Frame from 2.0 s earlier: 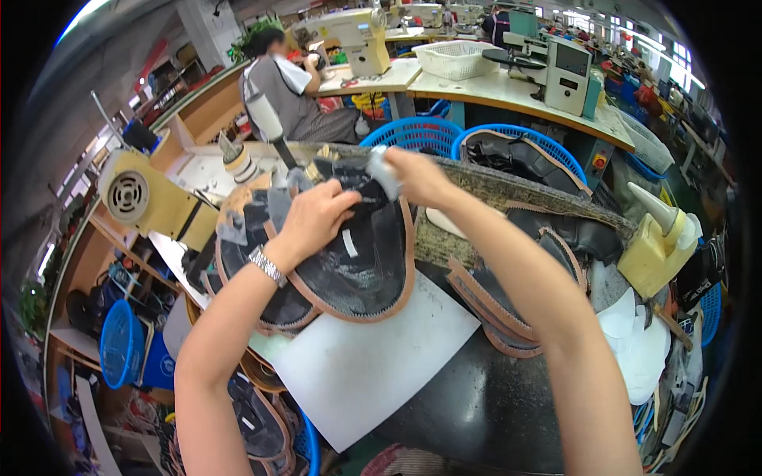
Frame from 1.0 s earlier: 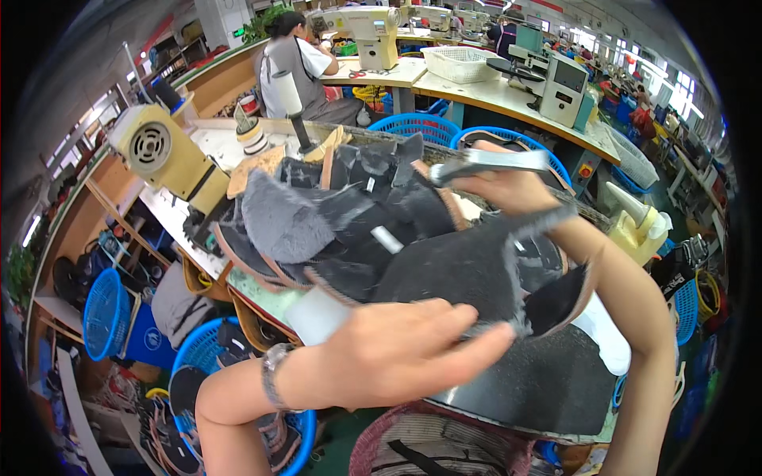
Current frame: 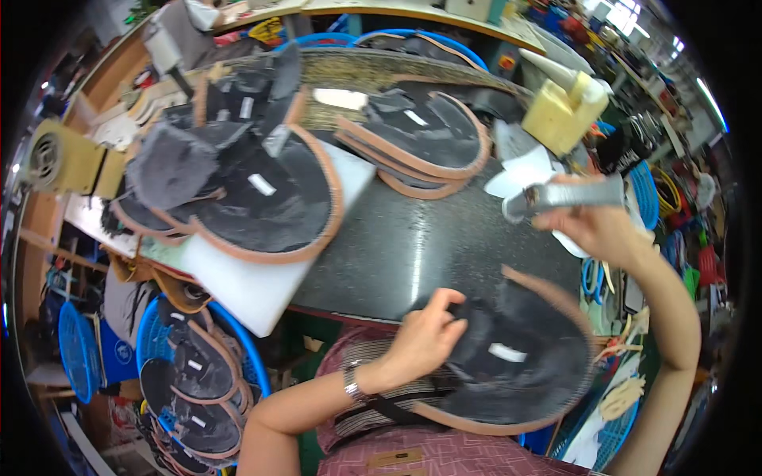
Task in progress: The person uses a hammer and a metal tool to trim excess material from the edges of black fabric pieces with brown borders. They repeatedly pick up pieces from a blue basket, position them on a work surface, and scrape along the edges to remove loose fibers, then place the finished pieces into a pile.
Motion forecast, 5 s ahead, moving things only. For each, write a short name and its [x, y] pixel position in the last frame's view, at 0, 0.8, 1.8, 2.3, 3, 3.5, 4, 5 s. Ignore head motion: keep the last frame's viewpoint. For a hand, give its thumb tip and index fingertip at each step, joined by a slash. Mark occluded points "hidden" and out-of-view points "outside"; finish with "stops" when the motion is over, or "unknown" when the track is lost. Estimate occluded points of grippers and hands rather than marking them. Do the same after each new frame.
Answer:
metal hammer with wooden handle: [569, 200] [518, 328] [512, 313] [507, 320] [511, 314] [525, 281] [522, 317] [505, 318]
black fabric piece with brown border: [506, 351] [471, 337] [473, 335] [468, 343] [479, 348] [480, 340] [447, 337] [452, 327]
left hand: [460, 321]/[453, 299] [433, 328]/[444, 310] [439, 331]/[443, 318] [443, 331]/[446, 315] [449, 338]/[447, 326] [452, 322]/[453, 309] [447, 300]/[449, 295] [426, 312]/[433, 301]
right hand: [532, 236]/[528, 214] [500, 337]/[502, 316] [498, 326]/[493, 307] [496, 331]/[490, 309] [500, 326]/[487, 305] [505, 299]/[504, 291] [500, 324]/[500, 310] [492, 325]/[491, 309]

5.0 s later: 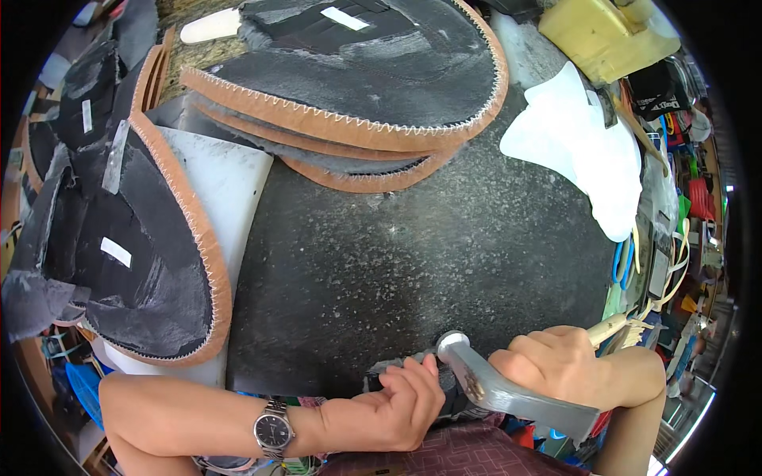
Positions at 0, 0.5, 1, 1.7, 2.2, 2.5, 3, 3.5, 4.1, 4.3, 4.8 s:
metal hammer with wooden handle: [522, 381] [505, 387] [478, 400] [468, 392] [465, 394] [457, 398] [456, 400] [463, 402] [457, 398] [457, 402] [459, 395]
black fabric piece with brown border: [446, 393] [426, 398] [408, 401] [426, 401] [434, 398] [445, 397] [428, 396] [427, 398] [450, 390] [433, 391] [431, 389]
left hand: [408, 366]/[418, 353] [381, 388]/[386, 368] [345, 395]/[361, 372] [358, 396]/[360, 375] [370, 392]/[366, 378] [378, 394]/[371, 375] [378, 383]/[362, 374] [369, 393]/[362, 377] [381, 396]/[374, 377] [367, 389]/[358, 378] [378, 386]/[358, 377]
right hand: [503, 386]/[504, 368] [484, 396]/[487, 378] [462, 401]/[462, 389] [454, 397]/[435, 379] [456, 408]/[437, 378] [454, 402]/[427, 379] [445, 412]/[429, 377] [449, 407]/[435, 379] [450, 403]/[426, 380] [445, 399]/[428, 378] [447, 393]/[433, 377]

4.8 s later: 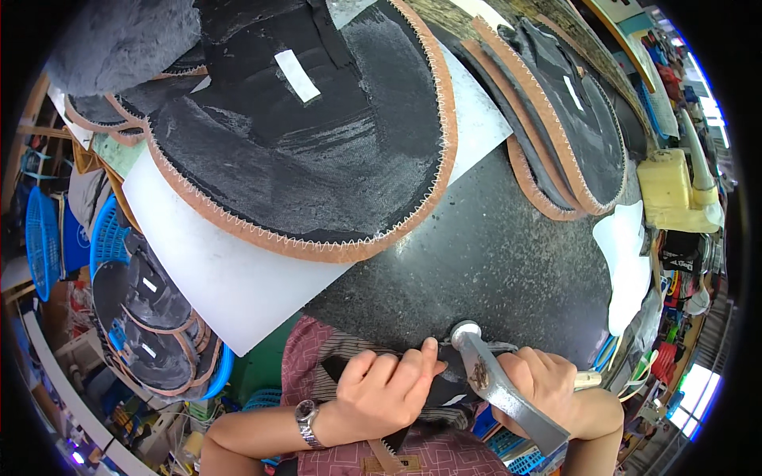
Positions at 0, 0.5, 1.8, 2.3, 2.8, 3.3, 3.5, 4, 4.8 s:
metal hammer with wooden handle: [510, 387] [517, 377] [661, 151] [595, 52] [587, 288] [542, 385] [529, 394] [546, 383] [550, 372]
black fabric piece with brown border: [446, 387] [461, 386] [586, 128] [569, 130] stops
black fabric piece with brown border: [298, 101] [298, 101] [298, 101] [142, 233] [564, 397] [489, 380] [484, 384] [478, 384] [491, 388]
left hand: [430, 363]/[428, 346] [434, 361]/[439, 352] [568, 54]/outside [106, 227]/[116, 175] [506, 401]/[503, 385] [459, 372]/[473, 330] [486, 357]/[484, 311] [459, 356]/[480, 343] [467, 363]/[476, 347]
right hand: [490, 387]/[502, 364] [501, 386]/[507, 358] [651, 172]/[645, 162] [522, 42]/[493, 38] [525, 393]/[526, 378] [527, 388]/[536, 375] [518, 394]/[527, 381] [528, 388]/[540, 369] [533, 378]/[538, 352]

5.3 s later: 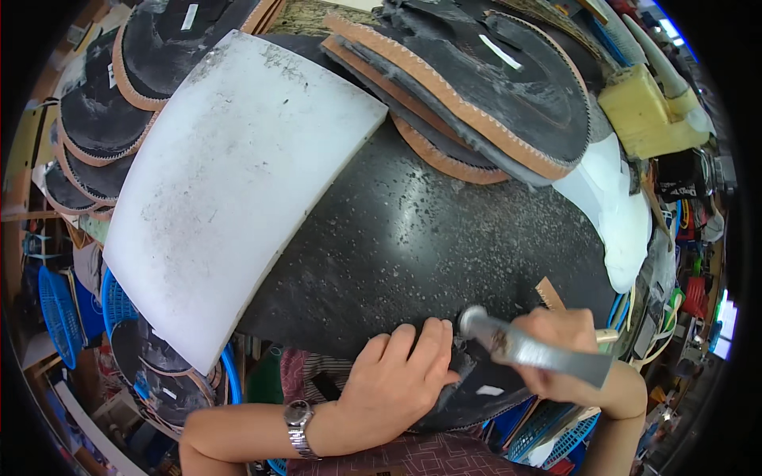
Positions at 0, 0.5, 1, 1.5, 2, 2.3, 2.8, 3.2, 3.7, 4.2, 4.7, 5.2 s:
metal hammer with wooden handle: [536, 347] [559, 368] [509, 400] [507, 400] [528, 382] [528, 376] [500, 395] [492, 391] [479, 391] [476, 381] [479, 379] [473, 386]
black fabric piece with brown border: [479, 383] [439, 379] [419, 390] [433, 403] [456, 386] [443, 385] [427, 391] [411, 385] [414, 389] [402, 392] [421, 392] [417, 392]
left hand: [445, 375]/[450, 343] [460, 339]/[471, 332] [421, 369]/[442, 350] [418, 372]/[431, 351] [439, 349]/[456, 330] [415, 354]/[436, 338] [390, 374]/[409, 356] [362, 374]/[371, 359] [361, 365]/[375, 344] [369, 369]/[376, 343] [386, 371]/[381, 351] [374, 364]/[372, 344]
right hand: [515, 359]/[513, 333] [528, 381]/[531, 370] [497, 397]/[502, 379] [501, 398]/[505, 370] [508, 389]/[513, 360] [509, 381]/[514, 357] [487, 390]/[498, 373] [479, 392]/[481, 378] [464, 393]/[468, 373] [461, 388]/[452, 358] [470, 385]/[456, 351] [464, 398]/[454, 359]

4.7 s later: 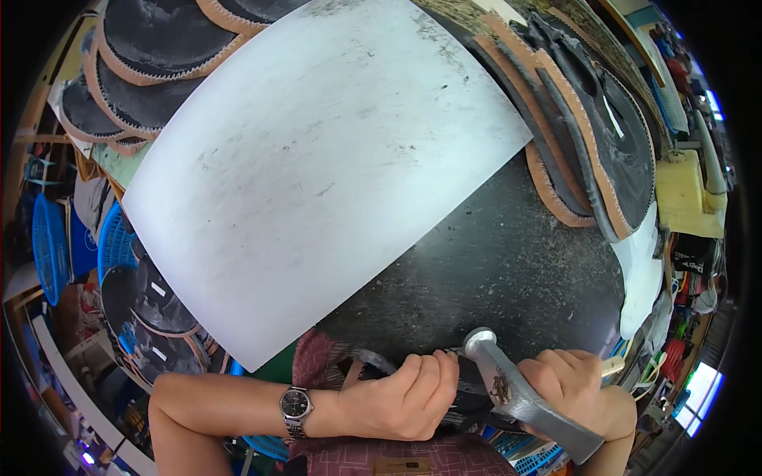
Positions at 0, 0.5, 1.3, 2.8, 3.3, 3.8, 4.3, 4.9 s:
metal hammer with wooden handle: [530, 395] [521, 399] [522, 388] [650, 154] hidden hidden [274, 105] [311, 120]
black fabric piece with brown border: [458, 399] [458, 399] [439, 386] [618, 125] stops
black fabric piece with brown border: hidden hidden hidden hidden [159, 13] [78, 329] [128, 319] [99, 352]
black fabric piece with brown border: [164, 33] [164, 33] [164, 33] [164, 33] [164, 33] [125, 65] [145, 92] [159, 99]
right hand: [516, 399]/[518, 369] [506, 409]/[513, 375] [513, 399]/[511, 367] [630, 158]/[629, 154] outside outside [192, 148]/[207, 69] [217, 131]/[235, 72]

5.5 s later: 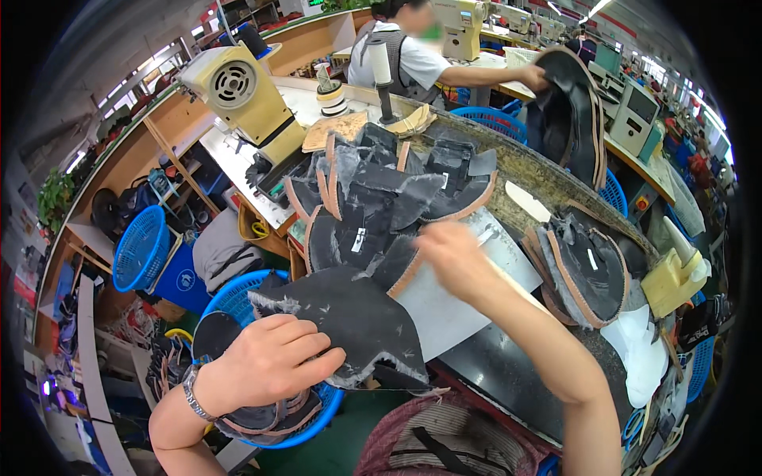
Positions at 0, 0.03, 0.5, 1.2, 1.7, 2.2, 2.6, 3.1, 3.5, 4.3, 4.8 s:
black fabric piece with brown border: [351, 327] [353, 327] [374, 320] [406, 324] [404, 346] [413, 355] [421, 358] [445, 376] [448, 415] [479, 449] [478, 453]
black fabric piece with brown border: [361, 236] [361, 236] [361, 236] [361, 236] [375, 234] [380, 247] stops
left hand: [315, 370]/[337, 355] [315, 370]/[338, 353] [339, 358]/[362, 345] [400, 345]/[414, 322] [375, 279]/[388, 249] [380, 278]/[378, 243] [421, 310]/[421, 301] [439, 355]/[444, 351] [454, 384]/[462, 377] [502, 447]/[494, 429] [509, 440]/[503, 422]
right hand: [429, 262]/[421, 251] [405, 266]/[395, 255] [382, 273]/[377, 266] [383, 282]/[376, 275] [393, 280]/[395, 273] [428, 289]/[426, 284] [444, 309]/[447, 301] [460, 353]/[454, 347] [471, 393]/[468, 376] [516, 419]/[518, 409] [518, 418]/[522, 408]

